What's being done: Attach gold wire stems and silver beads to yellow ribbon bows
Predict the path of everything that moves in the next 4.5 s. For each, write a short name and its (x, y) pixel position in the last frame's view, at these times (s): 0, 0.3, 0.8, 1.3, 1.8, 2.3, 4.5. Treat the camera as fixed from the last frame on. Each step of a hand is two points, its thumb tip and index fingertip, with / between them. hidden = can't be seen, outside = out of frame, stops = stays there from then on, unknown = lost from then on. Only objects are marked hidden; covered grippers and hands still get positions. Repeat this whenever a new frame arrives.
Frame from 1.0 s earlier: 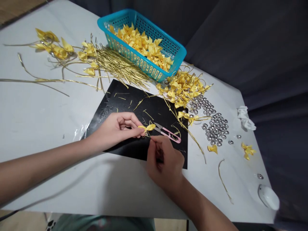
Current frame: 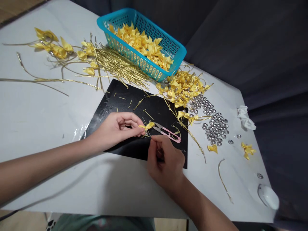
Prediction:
yellow ribbon bow with silver bead: (146, 126) (147, 125) (147, 124) (151, 129) (152, 129) (151, 134) (148, 139)
thin gold wire stem: (148, 135) (149, 135) (148, 134) hidden hidden hidden (209, 146)
left hand: (147, 130)/(144, 131) (146, 129)/(144, 128) (142, 129)/(143, 131) (137, 139)/(150, 142) (135, 139)/(150, 142) (134, 144)/(150, 146) (147, 141)/(146, 143)
right hand: (154, 143)/(150, 143) (154, 142)/(151, 140) (154, 140)/(150, 137) (152, 142)/(149, 139) (152, 143)/(149, 139) (149, 144)/(147, 142) (278, 116)/(289, 117)

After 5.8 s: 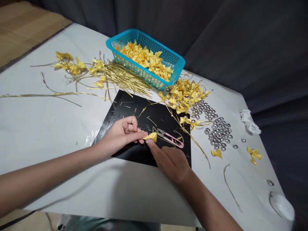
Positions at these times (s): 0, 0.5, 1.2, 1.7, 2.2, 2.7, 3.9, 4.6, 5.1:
yellow ribbon bow with silver bead: (150, 137) (150, 137) (152, 136) (152, 137) (152, 137) (148, 130) (150, 138) (140, 115) (148, 131)
thin gold wire stem: hidden hidden hidden hidden hidden (170, 137) (172, 136) (157, 128) (158, 132)
left hand: (150, 135)/(133, 132) (149, 132)/(140, 131) (150, 135)/(144, 127) (150, 137)/(148, 138) (151, 136)/(147, 139) (147, 128)/(146, 130) (148, 140)/(147, 136) (142, 117)/(137, 119) (149, 133)/(146, 130)
right hand: (154, 151)/(142, 144) (151, 150)/(147, 147) (146, 139)/(150, 142) (148, 138)/(151, 141) (147, 140)/(153, 143) (198, 114)/(188, 130) (178, 134)/(181, 137) (167, 147)/(168, 152) (147, 138)/(145, 142)

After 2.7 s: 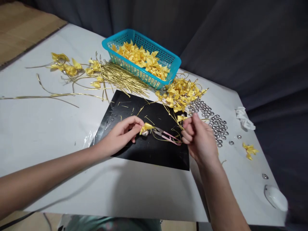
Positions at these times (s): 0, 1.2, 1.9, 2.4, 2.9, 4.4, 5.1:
yellow ribbon bow with silver bead: (146, 128) (148, 136) (136, 114) (146, 133) (145, 135) (130, 109) (124, 112)
thin gold wire stem: (167, 135) (169, 134) (154, 127) (156, 132) (158, 137) (153, 125) (142, 123)
left hand: (145, 127)/(144, 129) (146, 138)/(145, 134) (139, 116)/(134, 118) (146, 132)/(143, 129) (145, 134)/(143, 132) (125, 109)/(129, 111) (128, 109)/(130, 109)
right hand: (193, 112)/(185, 128) (176, 132)/(179, 135) (164, 145)/(166, 149) (145, 136)/(144, 141) (164, 144)/(163, 147) (176, 129)/(178, 138) (149, 94)/(150, 95)

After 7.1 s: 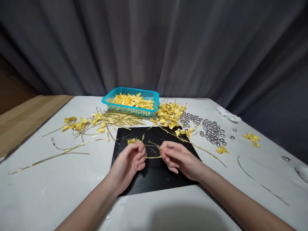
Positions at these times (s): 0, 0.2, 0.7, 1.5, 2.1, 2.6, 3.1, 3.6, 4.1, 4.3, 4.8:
flat gold twist-tie wire: (153, 157) (155, 162) (157, 167) (156, 162) (157, 160) (157, 159) (156, 158) (158, 161) (156, 162) (157, 161) (153, 160)
left hand: (142, 144)/(139, 153) (146, 156)/(137, 164) (153, 164)/(151, 174) (155, 157)/(154, 168) (159, 158)/(157, 170) (161, 158)/(157, 162) (160, 159)/(156, 163) (160, 161)/(158, 166) (160, 163)/(156, 167) (162, 165)/(157, 168) (132, 140)/(134, 141)
right hand: (162, 147)/(165, 157) (161, 150)/(166, 159) (158, 160)/(164, 168) (157, 157)/(161, 165) (155, 158)/(159, 163) (154, 157)/(160, 162) (155, 157)/(158, 163) (159, 160)/(164, 165) (156, 162)/(160, 166) (158, 161)/(159, 165) (160, 159)/(163, 166)

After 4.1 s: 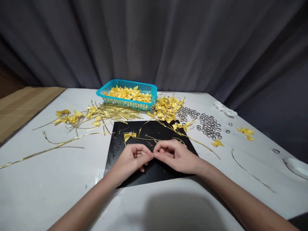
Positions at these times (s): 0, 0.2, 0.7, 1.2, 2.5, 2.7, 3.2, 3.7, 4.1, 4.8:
yellow ribbon bow with silver bead: (130, 135) (130, 135) (131, 135) (147, 143) (149, 154) (148, 155) stops
flat gold twist-tie wire: (153, 155) (154, 154) (150, 153) (152, 149) (153, 143) (152, 144) (153, 159) (153, 164) (152, 163) (148, 163)
left hand: (157, 156)/(152, 160) (159, 157)/(154, 161) (129, 134)/(130, 134) (147, 143)/(147, 143) (151, 157)/(152, 154) (151, 160)/(152, 156) (153, 157)/(150, 155) (149, 157)/(146, 155) (150, 158)/(149, 156) (154, 156)/(141, 152)
right hand: (153, 154)/(156, 159) (155, 154)/(156, 158) (156, 152)/(160, 159) (156, 150)/(158, 157) (154, 154)/(155, 159) (153, 155)/(154, 160) (153, 151)/(153, 156) (152, 155)/(153, 159) (153, 153)/(153, 158) (151, 154)/(149, 149)

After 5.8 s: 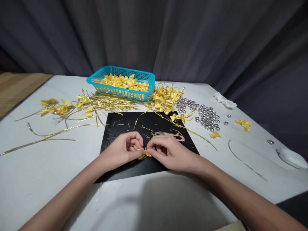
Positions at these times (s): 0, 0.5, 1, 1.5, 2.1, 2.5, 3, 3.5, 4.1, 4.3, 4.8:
yellow ribbon bow with silver bead: (145, 155) (146, 151) (144, 150) (145, 148) (143, 142) (141, 131) stops
flat gold twist-tie wire: (146, 156) (146, 155) (147, 154) (150, 150) (151, 147) (152, 148) (149, 148) (149, 147) (149, 145) stops
left hand: (149, 152)/(141, 147) (150, 153)/(144, 158) (148, 151)/(143, 157) (149, 147)/(145, 154) (145, 142)/(140, 146) (153, 142)/(149, 149) (149, 147)/(146, 154) (152, 147)/(151, 155) (152, 146)/(149, 155) (151, 145)/(148, 154) (151, 144)/(148, 152)
right hand: (147, 150)/(149, 155) (148, 148)/(149, 153) (150, 148)/(146, 151) (152, 145)/(148, 147) (151, 138)/(152, 142) (149, 139)/(151, 142) (148, 148)/(150, 149) (148, 147)/(149, 148) (150, 145)/(150, 147) (149, 145)/(149, 146) (151, 144)/(150, 148)

